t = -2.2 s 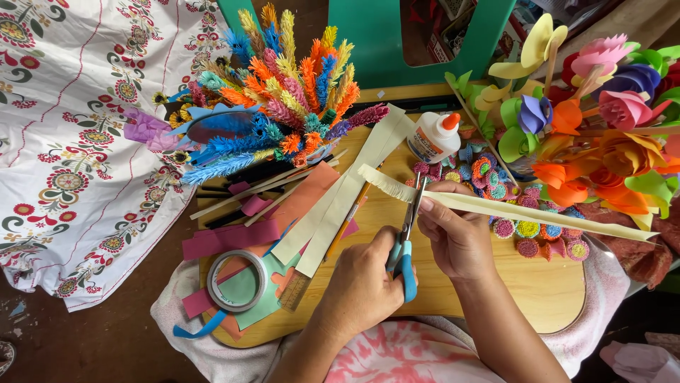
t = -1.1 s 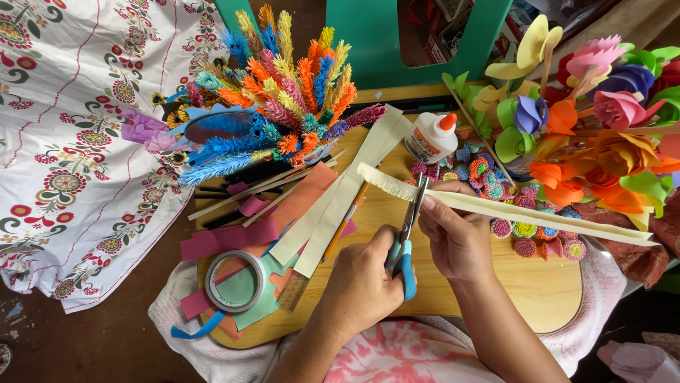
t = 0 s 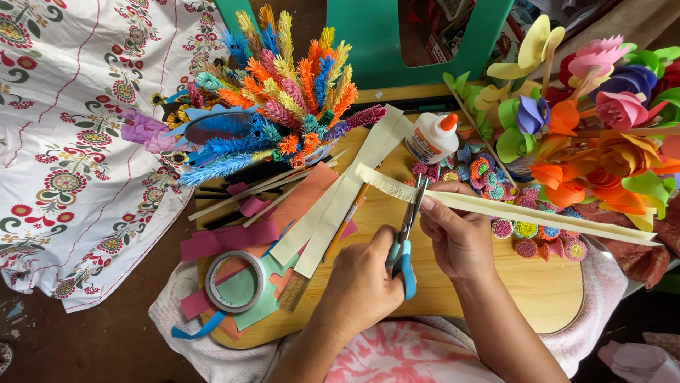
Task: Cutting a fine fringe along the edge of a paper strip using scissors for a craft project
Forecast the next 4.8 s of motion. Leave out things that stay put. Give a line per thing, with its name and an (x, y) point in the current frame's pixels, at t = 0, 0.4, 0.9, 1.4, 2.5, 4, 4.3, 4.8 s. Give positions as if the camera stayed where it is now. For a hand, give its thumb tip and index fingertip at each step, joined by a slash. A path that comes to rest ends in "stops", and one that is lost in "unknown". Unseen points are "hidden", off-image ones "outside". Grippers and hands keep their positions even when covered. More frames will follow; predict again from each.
left hand: (397, 270)/(389, 260) (402, 272)/(392, 263) (402, 275)/(393, 263) (401, 273)/(391, 265) (408, 273)/(394, 265) (405, 273)/(392, 264) (397, 274)/(397, 259) (397, 285)/(406, 256)
right hand: (424, 202)/(429, 198) (424, 203)/(428, 202) (423, 206)/(428, 202) (423, 204)/(428, 200) (424, 203)/(428, 198) (425, 208)/(427, 200) (433, 203)/(437, 196) (445, 208)/(445, 202)

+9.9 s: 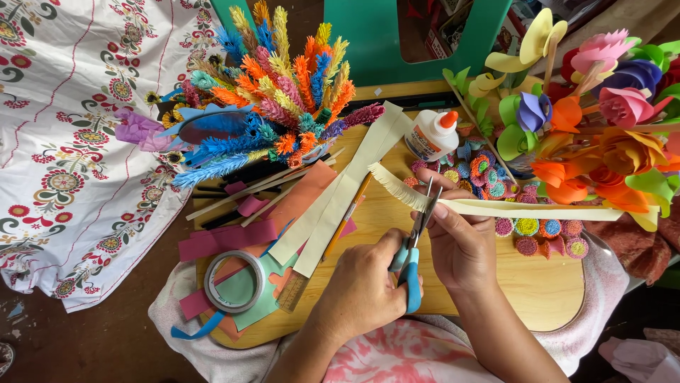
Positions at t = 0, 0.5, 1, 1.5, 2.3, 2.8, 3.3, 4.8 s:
left hand: (410, 280)/(403, 262) (409, 281)/(401, 261) (400, 276)/(398, 262) (396, 278)/(399, 262) (406, 280)/(402, 257) (401, 277)/(400, 258) (400, 273)/(396, 262) (396, 274)/(390, 266)

